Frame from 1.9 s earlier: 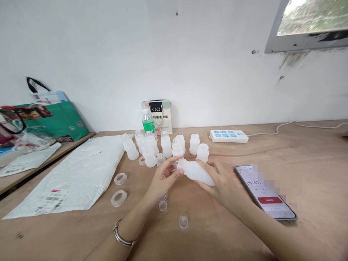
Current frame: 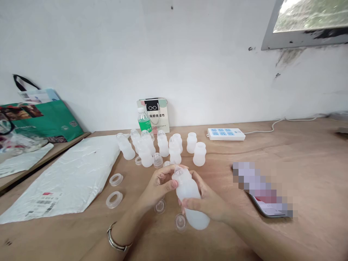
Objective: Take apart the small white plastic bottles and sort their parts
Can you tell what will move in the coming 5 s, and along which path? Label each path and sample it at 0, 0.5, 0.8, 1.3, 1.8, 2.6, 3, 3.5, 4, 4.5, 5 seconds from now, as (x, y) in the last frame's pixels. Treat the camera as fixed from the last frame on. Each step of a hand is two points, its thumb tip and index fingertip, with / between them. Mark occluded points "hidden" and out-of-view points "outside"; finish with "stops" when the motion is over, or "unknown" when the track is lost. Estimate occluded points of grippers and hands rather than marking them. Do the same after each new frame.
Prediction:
white plastic baby bottle with teat: (190, 199) (186, 185) (188, 198) (187, 191) (191, 184) (194, 190) (193, 191) (190, 194) (191, 195) (187, 178) (188, 162)
clear dome cap: hidden hidden hidden hidden (167, 169) (168, 170) (160, 158) (174, 175) (177, 178) (182, 171) (188, 152)
left hand: (179, 183)/(186, 171) (186, 190)/(188, 173) (180, 187)/(187, 167) (178, 180)/(186, 167) (160, 158)/(170, 154) (170, 170)/(172, 162) (159, 158)/(159, 148) (174, 184)/(178, 163) (177, 189)/(178, 166) (150, 163)/(151, 143) (129, 147)/(131, 143)
right hand: (179, 203)/(182, 180) (176, 201)/(182, 180) (176, 206)/(173, 178) (174, 197)/(173, 172) (180, 182)/(179, 166) (189, 175)/(182, 173) (184, 184)/(182, 180) (176, 206)/(175, 190) (177, 203)/(176, 191) (180, 186)/(183, 175) (183, 165)/(187, 155)

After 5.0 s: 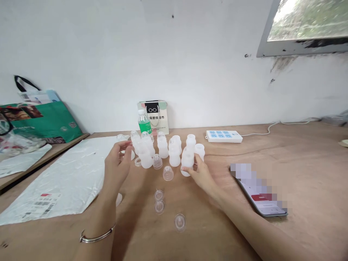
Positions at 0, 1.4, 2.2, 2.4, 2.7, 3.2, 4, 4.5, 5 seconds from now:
white plastic baby bottle with teat: (187, 162) (186, 155) stops
translucent screw ring: hidden (183, 172) (186, 172) (187, 175) (183, 173) (183, 174) (184, 177) (186, 176) (185, 181)
clear silicone teat: (180, 221) (193, 173) (184, 171) (181, 174) (180, 172) (182, 173) (182, 176) (183, 176) (181, 179)
left hand: (130, 148)/(132, 145) (183, 179)/(186, 161) (183, 182)/(185, 171) (179, 182)/(185, 173) (180, 176)/(180, 177) (179, 172)/(180, 176) (182, 176)/(183, 176) (182, 175)/(178, 180) (179, 176)/(177, 181)
right hand: (182, 166)/(186, 156) (185, 179)/(188, 171) (186, 184)/(195, 169) (187, 187)/(190, 177) (187, 183)/(183, 177) (184, 185)/(187, 170) (186, 186)/(181, 166) (186, 186)/(184, 170) (186, 192)/(181, 176)

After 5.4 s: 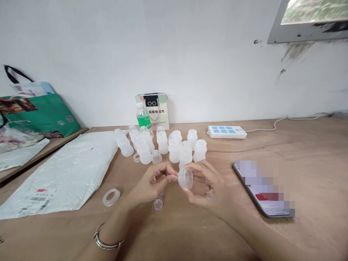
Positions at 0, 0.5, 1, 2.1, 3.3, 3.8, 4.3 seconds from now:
white plastic bottle: (200, 151) (200, 151) (200, 151) (191, 178) (186, 176) (184, 181) (182, 186)
translucent screw ring: (185, 178) (182, 177) (172, 166) (167, 174) (163, 160) (167, 166) (176, 177)
clear silicone teat: (182, 178) (181, 176) (170, 166) (162, 172) (157, 158) (163, 164) (173, 174)
left hand: (180, 176)/(174, 182) (177, 174)/(181, 166) (169, 164)/(172, 159) (171, 183)/(173, 166) (163, 160)/(166, 152) (171, 165)/(169, 157) (177, 179)/(179, 168)
right hand: (187, 189)/(182, 174) (181, 188)/(180, 169) (197, 159)/(203, 149) (191, 188)/(186, 174) (186, 185)/(185, 168) (182, 195)/(185, 169) (179, 188)/(175, 170)

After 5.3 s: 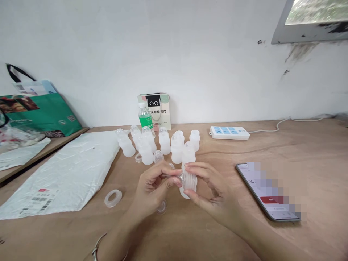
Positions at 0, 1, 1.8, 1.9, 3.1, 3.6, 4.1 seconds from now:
white plastic bottle: (186, 190) (188, 183) (197, 176) (198, 177) (189, 190) (192, 185) (196, 181)
translucent screw ring: (189, 181) (177, 165) (173, 173) (174, 176) (174, 187) (178, 179) (186, 172)
clear silicone teat: (183, 178) (169, 165) (163, 170) (163, 172) (169, 185) (173, 175) (183, 169)
left hand: (182, 178)/(184, 175) (177, 169)/(171, 155) (173, 173)/(174, 164) (173, 174)/(173, 166) (178, 197)/(184, 186) (178, 187)/(179, 169) (160, 162)/(156, 142)
right hand: (188, 189)/(185, 173) (191, 197)/(190, 180) (202, 181)/(196, 169) (204, 182)/(196, 172) (191, 199)/(183, 183) (189, 194)/(184, 177) (188, 192)/(188, 170)

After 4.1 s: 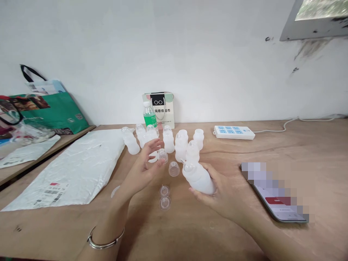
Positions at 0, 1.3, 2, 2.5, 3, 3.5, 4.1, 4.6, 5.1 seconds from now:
white plastic bottle: (200, 179) (195, 181) (196, 184) (186, 178) (167, 159) (167, 152) stops
translucent screw ring: (189, 170) (186, 168) (188, 174) (179, 165) (166, 150) (165, 151) (165, 151) hidden hidden
translucent screw ring: (115, 192) (115, 192) (115, 192) (115, 192) (115, 192) (117, 198) (140, 166) (188, 158) (190, 164)
clear silicone teat: (186, 167) (180, 165) (183, 170) (175, 161) hidden hidden hidden hidden hidden
clear silicone teat: (165, 202) (165, 202) (165, 202) (165, 202) (165, 202) (165, 202) (174, 187) (195, 160) (193, 165)
clear dome cap: (174, 169) (179, 164) (183, 171) (175, 160) (165, 145) stops
left hand: (164, 159)/(161, 140) (179, 174)/(181, 156) (184, 181)/(184, 162) (181, 173)/(175, 147) (171, 156)/(161, 137) (138, 177)/(131, 160) (141, 172)/(140, 162) (188, 165)/(188, 151) (187, 172)/(185, 156)
right hand: (191, 189)/(192, 168) (188, 192)/(192, 167) (189, 194)/(191, 168) (184, 194)/(195, 166) (195, 178)/(197, 165) (170, 214)/(167, 192) (170, 196)/(166, 192) (198, 164)/(191, 153) (196, 171)/(197, 166)

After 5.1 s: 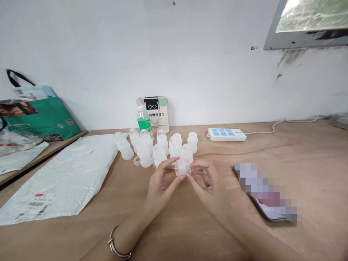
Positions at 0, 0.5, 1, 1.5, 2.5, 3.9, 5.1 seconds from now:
white plastic bottle: (192, 142) (192, 142) (192, 142) (192, 142) (192, 142) (192, 142) (181, 173)
translucent screw ring: (181, 168) (180, 169) (182, 170) (184, 174) (185, 176) (165, 169) (150, 170)
clear silicone teat: (186, 169) (180, 170) (180, 170) (180, 174) (181, 175) (161, 168) (146, 168)
left hand: (181, 176)/(178, 160) (183, 178)/(178, 169) (180, 173)/(181, 171) (177, 174)/(182, 174) (180, 173)/(179, 176) (164, 166)/(167, 164) (149, 171)/(152, 162)
right hand: (189, 175)/(190, 170) (183, 180)/(183, 171) (184, 179)/(185, 171) (181, 183)/(181, 169) (182, 185)/(182, 169) (197, 147)/(205, 136) (186, 182)/(180, 164)

